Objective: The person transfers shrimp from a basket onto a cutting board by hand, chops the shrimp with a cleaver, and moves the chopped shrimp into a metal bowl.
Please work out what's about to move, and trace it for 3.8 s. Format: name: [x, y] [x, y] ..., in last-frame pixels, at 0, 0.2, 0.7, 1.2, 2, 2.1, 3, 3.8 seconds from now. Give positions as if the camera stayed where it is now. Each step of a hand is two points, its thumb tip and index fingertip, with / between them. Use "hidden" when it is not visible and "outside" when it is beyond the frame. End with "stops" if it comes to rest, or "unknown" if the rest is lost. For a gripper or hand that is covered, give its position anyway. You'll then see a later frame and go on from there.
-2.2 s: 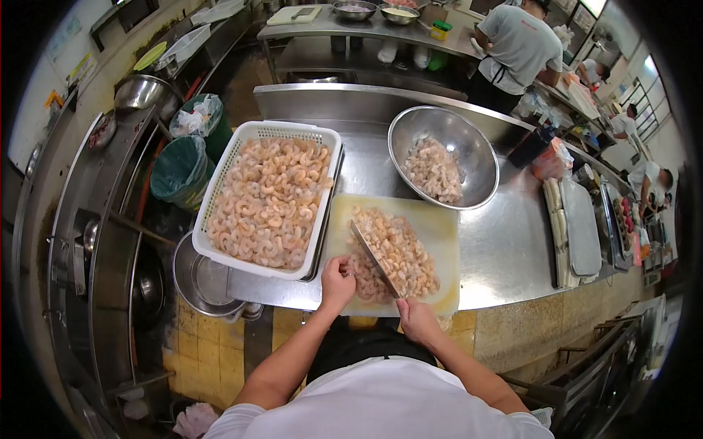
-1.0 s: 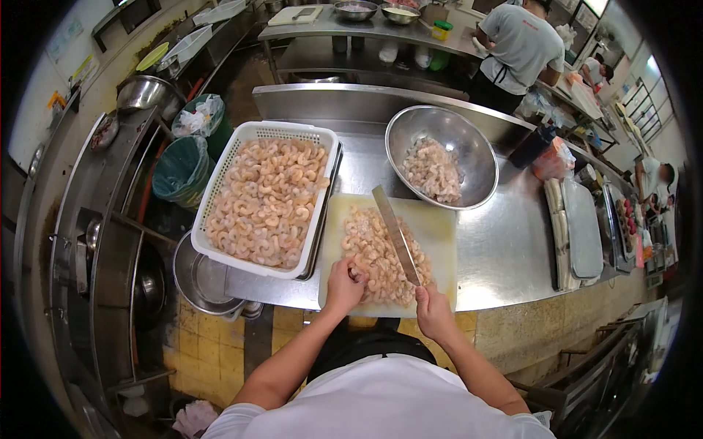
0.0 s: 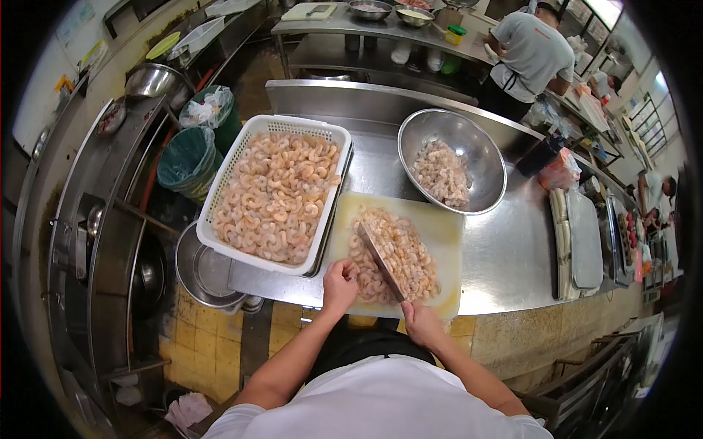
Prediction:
steel cleaver: [381, 262] [382, 255] [376, 265] [373, 269] [403, 244] [394, 249] [377, 244] [378, 247]
left hand: [352, 272]/[350, 262] [350, 272]/[349, 264] [340, 277]/[338, 263] [341, 277]/[336, 264] [388, 288]/[377, 264] [378, 292]/[364, 270] [346, 287]/[344, 276] [359, 288]/[354, 275]
right hand: [407, 302]/[410, 310] [407, 305]/[411, 316] [402, 303]/[407, 314] [405, 311]/[412, 320] [428, 294]/[428, 304] [416, 297]/[418, 306] [390, 295]/[392, 308] [392, 290]/[395, 299]

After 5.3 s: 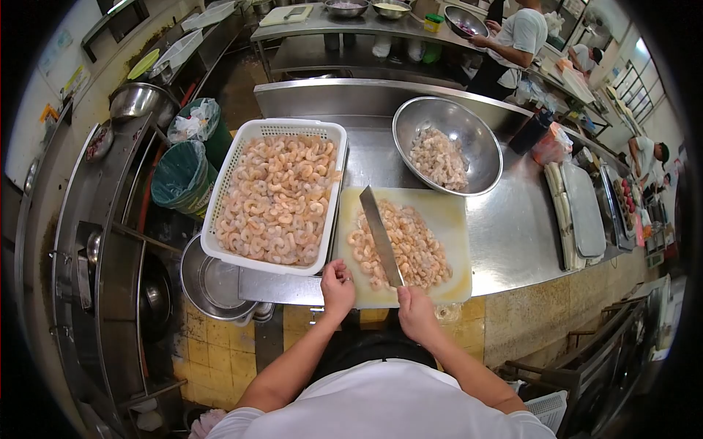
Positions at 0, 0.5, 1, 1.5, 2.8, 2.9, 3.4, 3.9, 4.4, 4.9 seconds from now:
steel cleaver: [381, 237] [394, 241] [385, 244] [380, 255] [397, 244] [396, 238] [380, 244] [368, 237] [383, 228] [394, 227]
left hand: [346, 275]/[341, 262] [358, 256]/[349, 235] [345, 261]/[342, 248] [336, 262]/[332, 250] [347, 259]/[345, 247] [346, 262]/[344, 250] [342, 264]/[339, 251] [337, 267]/[335, 261] [343, 275]/[340, 260] [367, 279]/[365, 266]
right hand: [398, 288]/[402, 299] [413, 283]/[414, 296] [410, 290]/[412, 301] [409, 296]/[416, 309] [422, 281]/[426, 291] [422, 277]/[426, 289] [408, 281]/[412, 290] [385, 278]/[388, 289] [397, 281]/[400, 292] [408, 277]/[410, 282]

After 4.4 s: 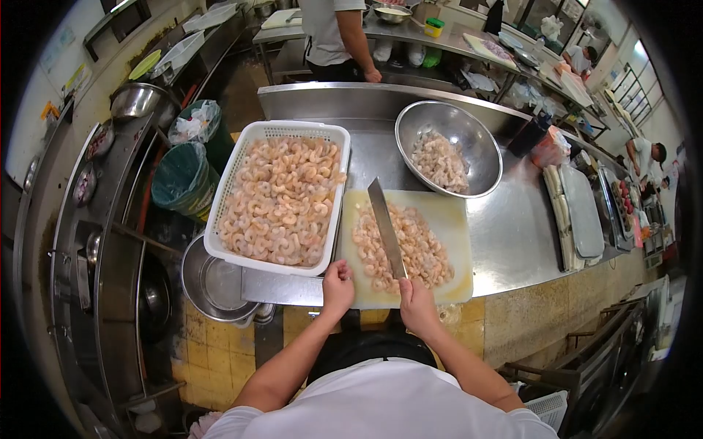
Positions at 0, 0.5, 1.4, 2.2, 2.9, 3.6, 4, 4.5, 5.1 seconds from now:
steel cleaver: [387, 228] [397, 228] [381, 244] [386, 240] [383, 241] [372, 239] [391, 236] [399, 240] [408, 232]
left hand: [346, 275]/[343, 261] [371, 279]/[368, 266] [345, 270]/[345, 265] [346, 270]/[345, 264] [342, 269]/[341, 262] [336, 269]/[335, 264] [335, 270]/[332, 263] [345, 271]/[342, 263] [352, 269]/[348, 261]
right hand: [401, 280]/[403, 291] [412, 276]/[414, 282] [394, 286]/[399, 290] [399, 285]/[404, 289] [397, 281]/[403, 284] [386, 284]/[392, 288] [403, 280]/[409, 284] [415, 284]/[421, 288] [425, 276]/[430, 278]

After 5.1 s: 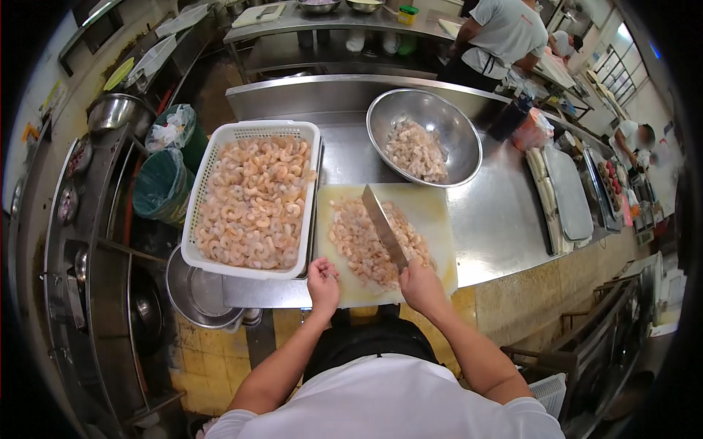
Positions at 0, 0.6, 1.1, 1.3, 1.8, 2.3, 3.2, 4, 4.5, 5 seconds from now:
steel cleaver: [384, 227] [421, 229] [406, 209] [403, 211] [378, 222] [384, 220] [442, 246] [398, 234] [438, 274] [379, 231]
left hand: [331, 268]/[326, 260] [337, 262]/[332, 254] [333, 265]/[327, 256] [331, 266]/[324, 255] [327, 254]/[320, 247] [324, 238]/[319, 232] [359, 237]/[353, 221] [333, 224]/[323, 211] [363, 230]/[348, 206] [349, 222]/[335, 204]
right hand: [405, 271]/[411, 273] [443, 267]/[450, 270] [431, 255]/[436, 257] [428, 253]/[432, 256] [405, 258]/[410, 259] [413, 262]/[419, 264] [451, 290]/[453, 291] [429, 268]/[434, 267] [445, 307]/[443, 318] [386, 285]/[389, 279]

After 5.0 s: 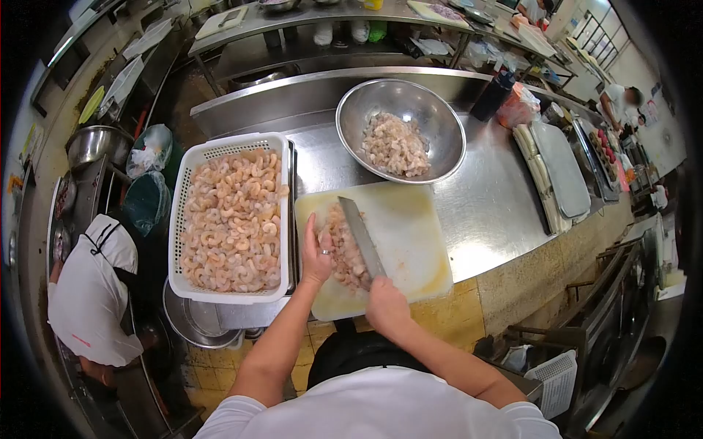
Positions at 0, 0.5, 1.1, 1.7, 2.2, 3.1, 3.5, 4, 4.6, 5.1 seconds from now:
steel cleaver: [361, 238] [429, 261] [376, 260] [410, 214] [437, 109] [359, 195] [370, 243] [397, 240] [399, 282] [358, 273]
large pile of chopped shrimp: [348, 249] [353, 248] [351, 242] [375, 199] [395, 144] stops
small pile of chopped shrimp: hidden hidden hidden [359, 255] [359, 255] [356, 258] [345, 261] [351, 265] [351, 265] [349, 257]
left hand: [328, 233]/[313, 215] [339, 241]/[314, 221] [375, 259]/[343, 227] [410, 208]/[377, 173] [381, 124]/[374, 120] [378, 289]/[348, 261] [367, 288]/[318, 265] [330, 246]/[320, 231] [347, 254]/[335, 228] [362, 275]/[334, 236]
right hand: [375, 293]/[378, 286] [445, 297]/[445, 305] [390, 293]/[394, 307] [428, 257]/[426, 271] [460, 155]/[464, 159] [405, 227]/[404, 218] [421, 259]/[418, 250] [433, 279]/[436, 278] [403, 319]/[401, 331] [360, 313]/[360, 322]

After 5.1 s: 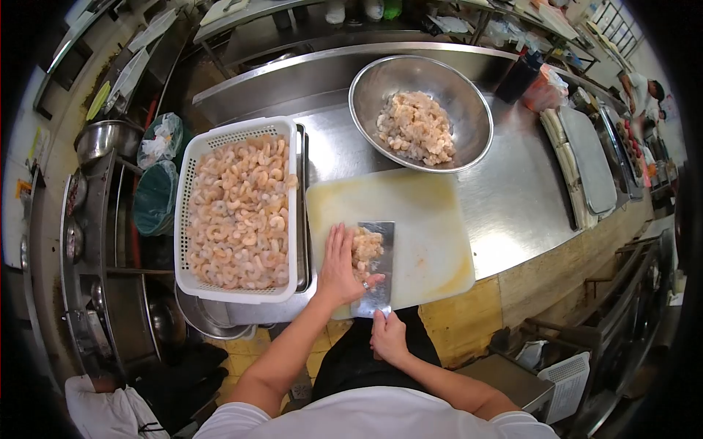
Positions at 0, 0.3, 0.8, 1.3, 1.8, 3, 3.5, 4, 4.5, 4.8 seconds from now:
steel cleaver: [375, 269] [363, 266] [472, 98] [466, 92] [437, 118] [398, 238] [414, 230] [422, 224] stops
small pile of chopped shrimp: [365, 254] [358, 243] [451, 77] hidden hidden hidden hidden hidden hidden hidden
handful of whole peeled shrimp: hidden hidden hidden hidden hidden [262, 233] [291, 215] [388, 236] stops
left hand: [378, 273]/[348, 230] [376, 259]/[343, 223] [459, 81]/[418, 49] [352, 234]/[339, 220] [393, 260]/[392, 245] [262, 207]/[269, 213] [298, 201]/[294, 195] [376, 234]/[380, 218] [273, 241]/[254, 233] [275, 237]/[265, 223]
right hand: [376, 312]/[375, 321] [370, 309]/[371, 321] [477, 182]/[481, 182] [486, 144]/[487, 145] [476, 145]/[476, 145] [425, 286]/[431, 290] [440, 274]/[447, 280] [443, 273]/[444, 270] stops

